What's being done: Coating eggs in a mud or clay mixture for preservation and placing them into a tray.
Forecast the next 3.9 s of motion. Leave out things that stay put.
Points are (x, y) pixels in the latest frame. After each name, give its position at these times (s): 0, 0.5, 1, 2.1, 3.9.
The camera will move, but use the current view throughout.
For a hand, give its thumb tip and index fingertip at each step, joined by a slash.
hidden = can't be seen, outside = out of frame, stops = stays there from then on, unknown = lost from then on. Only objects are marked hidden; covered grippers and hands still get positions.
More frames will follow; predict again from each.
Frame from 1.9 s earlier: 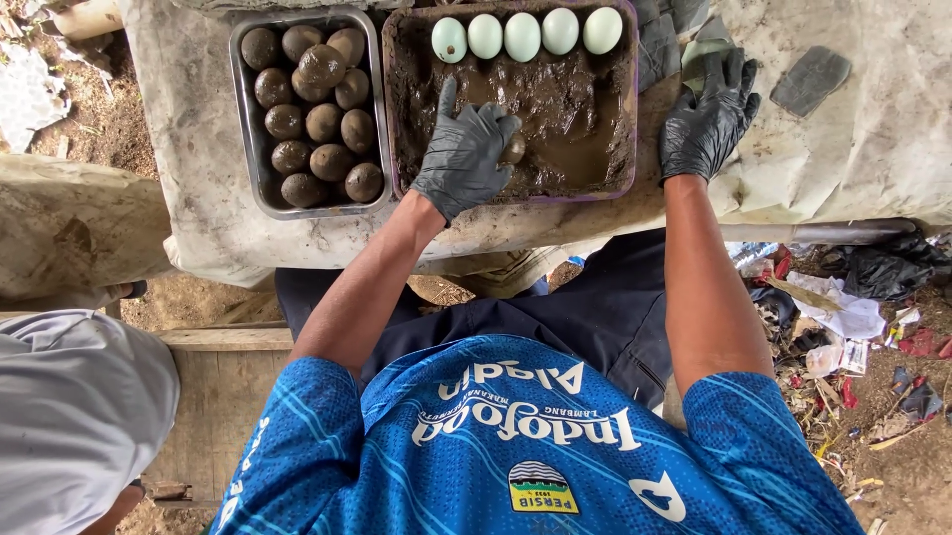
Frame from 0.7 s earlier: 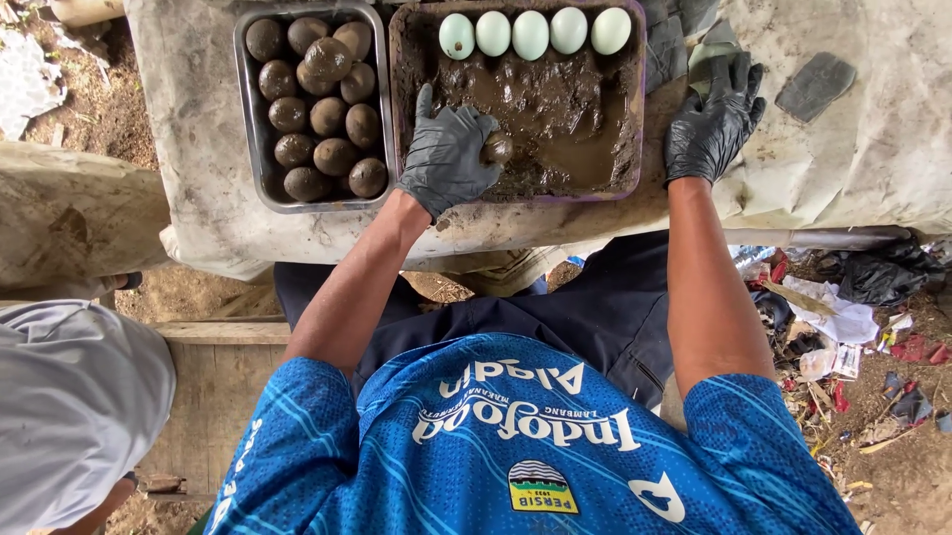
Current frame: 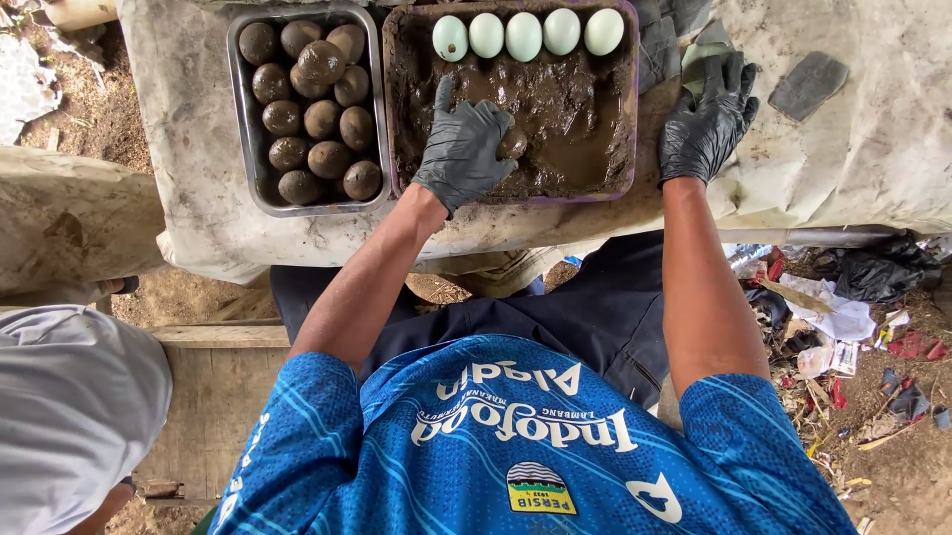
mud-coated egg: (510, 143) (510, 144) (510, 145) (509, 135) (277, 53)
left hand: (514, 143)/(498, 131) (472, 136)/(457, 139) (513, 134)/(512, 138) (517, 126)/(502, 121) (296, 57)/(274, 42)
right hand: (694, 93)/(723, 52) (686, 84)/(719, 70) (690, 97)/(718, 59) (693, 95)/(734, 71) (698, 94)/(720, 61)

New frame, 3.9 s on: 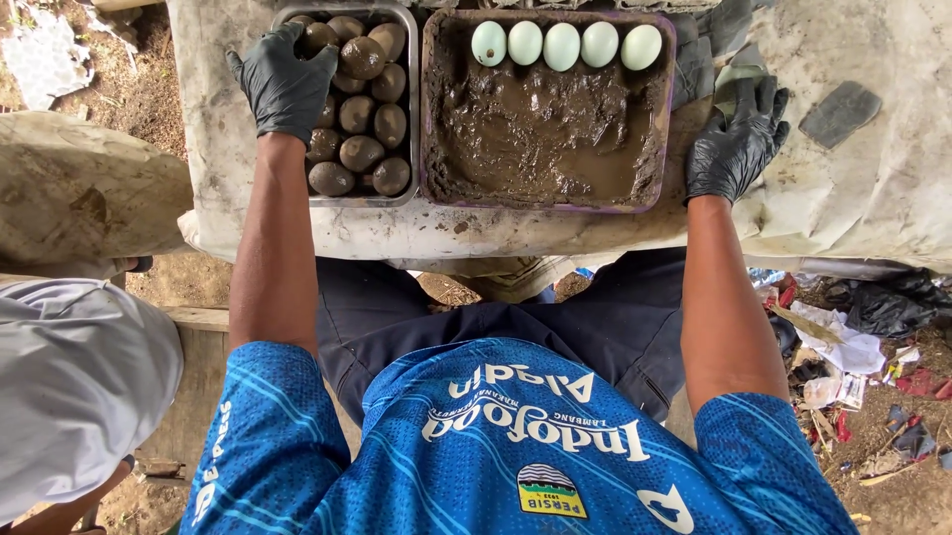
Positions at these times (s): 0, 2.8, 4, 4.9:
duck egg: (488, 43) (534, 152) (554, 142) (547, 137)
left hand: (334, 46)/(313, 29) (541, 150)/(527, 143) (564, 155)/(571, 126) (555, 142)/(560, 126)

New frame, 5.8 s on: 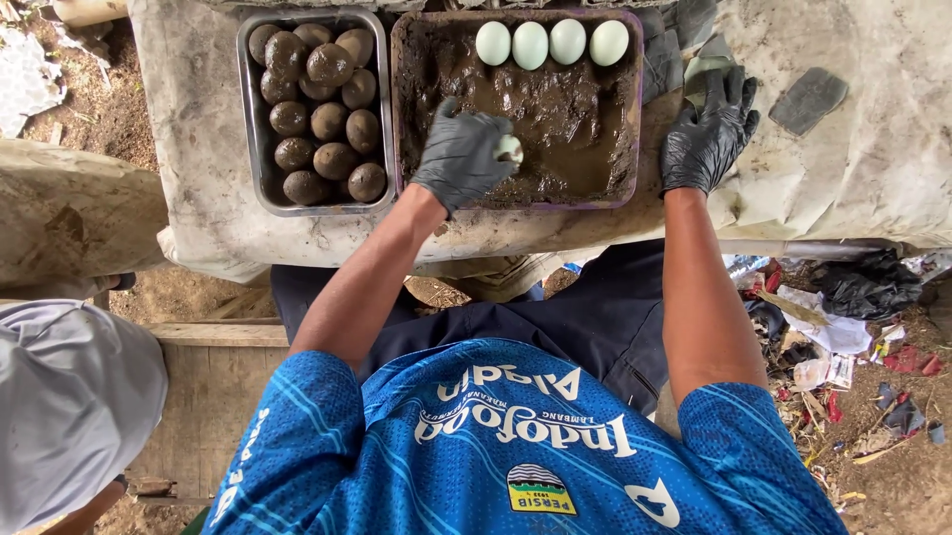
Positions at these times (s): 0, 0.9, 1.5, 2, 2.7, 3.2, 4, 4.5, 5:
duck egg: (506, 150) (506, 144) (490, 152) (513, 169) (507, 144) (461, 152) (502, 153) (506, 165) (516, 159)
left hand: (516, 156)/(502, 152) (499, 118)/(486, 133) (491, 153)/(473, 152) (496, 128)/(485, 105) (513, 140)/(494, 144) (470, 135)/(464, 139) (509, 153)/(496, 152) (510, 141)/(505, 153) (515, 158)/(515, 161)

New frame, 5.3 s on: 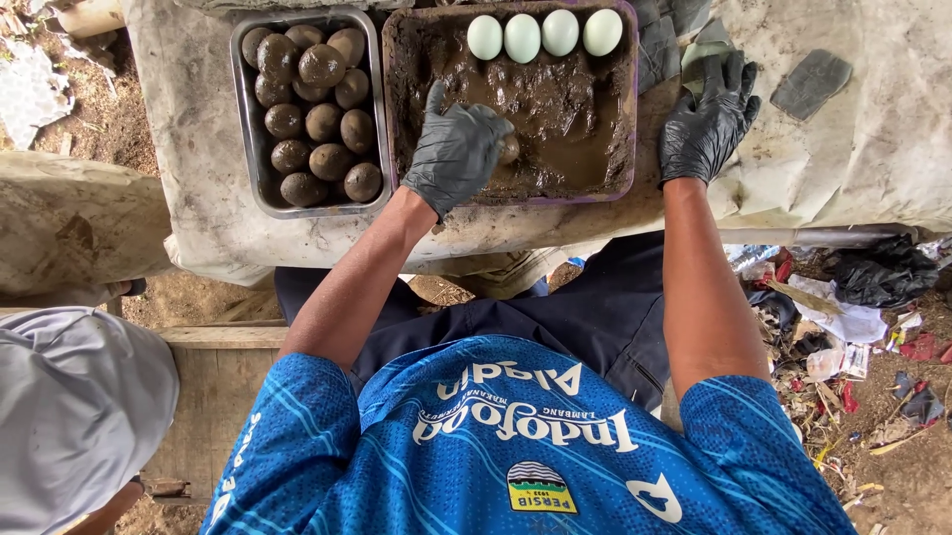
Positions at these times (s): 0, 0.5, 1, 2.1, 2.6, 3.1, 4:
duck egg: (504, 147) (526, 152) (488, 161) (504, 153) (486, 141) (483, 162) (500, 156)
left hand: (507, 124)/(509, 150) (529, 160)/(531, 136) (478, 171)/(479, 153) (511, 145)/(500, 162) (490, 123)/(486, 137) (485, 159)/(472, 147) (500, 166)/(487, 146)
right hand: (687, 87)/(723, 64) (684, 90)/(720, 80) (692, 91)/(724, 54) (691, 97)/(720, 57) (691, 98)/(727, 59) (686, 94)/(714, 64) (687, 104)/(721, 89)

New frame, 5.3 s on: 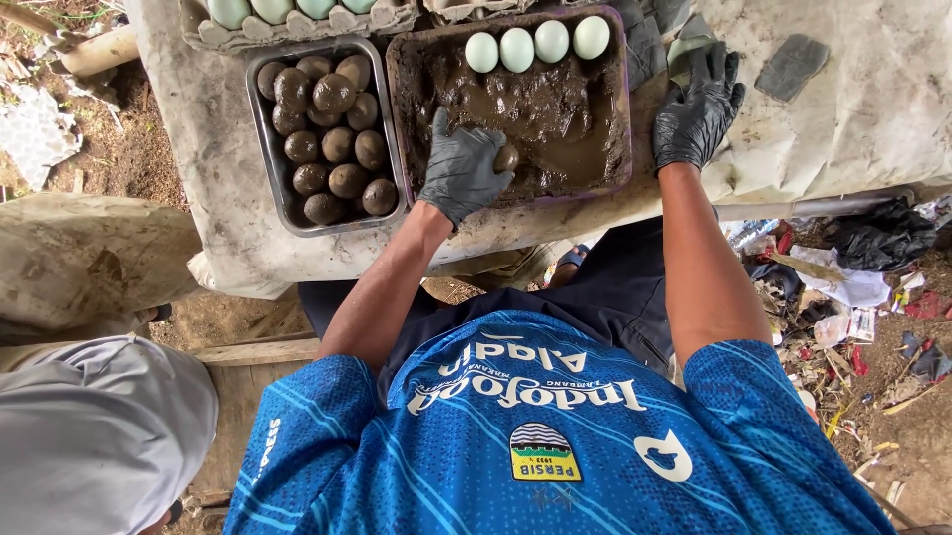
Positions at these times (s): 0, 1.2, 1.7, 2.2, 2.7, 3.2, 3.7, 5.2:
duck egg: (504, 156) (507, 147) (510, 144) (509, 142) (517, 162) (520, 154) (501, 146) (315, 126)
left hand: (507, 157)/(495, 161) (505, 153)/(499, 131) (509, 153)/(509, 137) (463, 93)/(488, 121) (517, 166)/(514, 151) (526, 146)/(515, 151) (508, 137)/(499, 139) (333, 135)/(303, 107)

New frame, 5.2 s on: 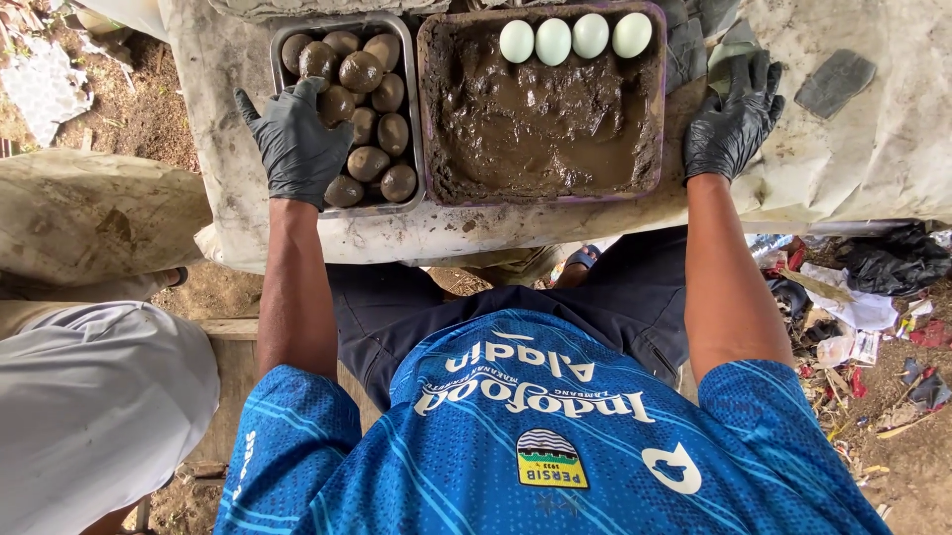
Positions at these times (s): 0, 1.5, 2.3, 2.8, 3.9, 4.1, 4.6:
duck egg: (516, 42) (519, 42) (518, 88) (512, 133) (530, 147) (522, 143) (541, 158)
left hand: (354, 115)/(326, 83) (531, 32)/(526, 24) (505, 103)/(526, 67) (513, 144)/(514, 123) (535, 155)/(528, 138) (516, 146)/(519, 133) (540, 155)/(537, 148)

